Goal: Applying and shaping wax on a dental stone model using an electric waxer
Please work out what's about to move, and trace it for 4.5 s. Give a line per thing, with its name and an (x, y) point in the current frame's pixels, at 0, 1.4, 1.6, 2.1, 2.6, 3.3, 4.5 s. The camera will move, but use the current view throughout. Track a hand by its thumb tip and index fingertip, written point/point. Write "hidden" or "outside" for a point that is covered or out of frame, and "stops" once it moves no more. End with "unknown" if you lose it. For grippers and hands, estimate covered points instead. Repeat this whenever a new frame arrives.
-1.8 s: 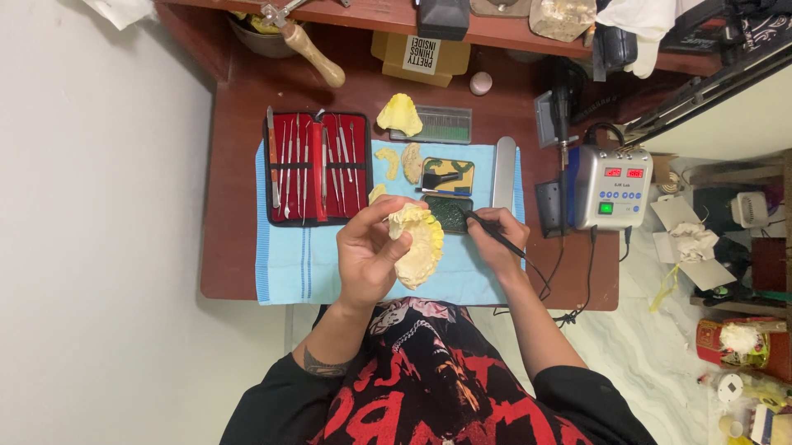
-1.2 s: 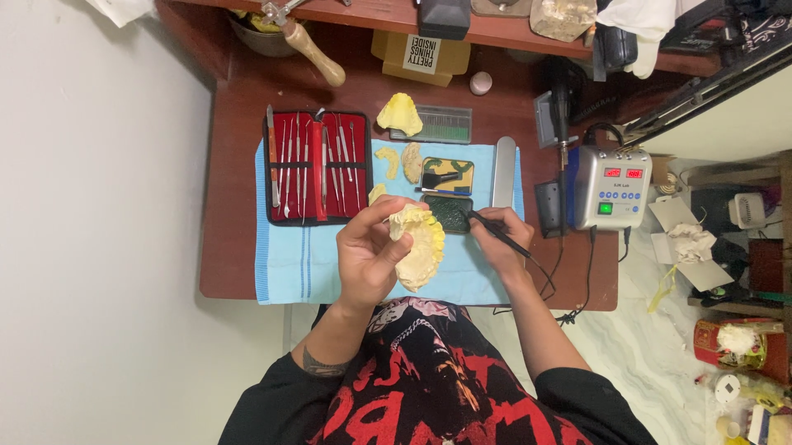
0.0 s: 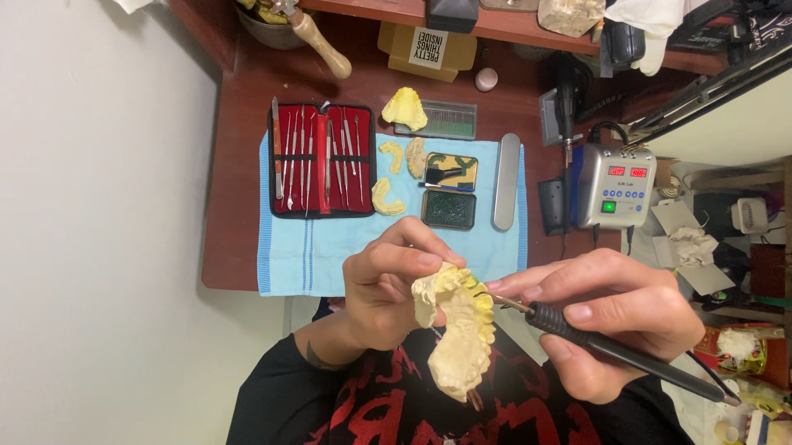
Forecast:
left hand: (448, 316)/(434, 266) (449, 314)/(442, 265) (448, 314)/(440, 265) (448, 315)/(441, 265) (451, 316)/(442, 265) (452, 319)/(443, 266) (456, 322)/(440, 284)
right hand: (552, 336)/(578, 311) (557, 332)/(579, 309) (558, 333)/(578, 309) (553, 332)/(578, 308) (555, 325)/(580, 307) (551, 328)/(572, 305) (567, 330)/(586, 308)

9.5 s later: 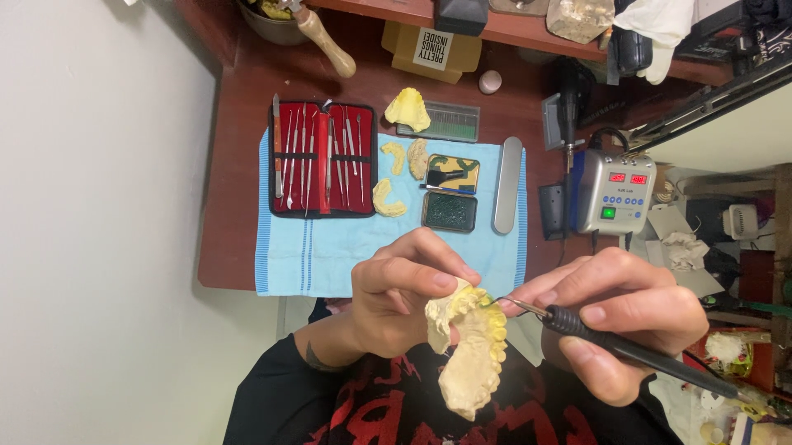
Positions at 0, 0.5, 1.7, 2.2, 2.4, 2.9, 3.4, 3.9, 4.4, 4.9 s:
yellow dental stone arch model: (473, 345) (464, 341) (430, 251) (428, 248) (431, 249) (441, 261) (424, 254) (425, 262) (428, 263) (431, 264)
black electric waxer pen: (621, 349) (622, 348) (500, 225) stops
left hand: (459, 331)/(448, 287) (451, 316)/(454, 272) (416, 255)/(397, 211) (414, 250)/(395, 207) (417, 251)/(399, 215) (436, 276)/(404, 239) (420, 262)/(391, 225) (412, 264)/(397, 221) (413, 266)/(402, 220) (416, 264)/(405, 221)
right hand: (573, 338)/(598, 316) (574, 339)/(593, 316) (475, 213)/(481, 208) stops

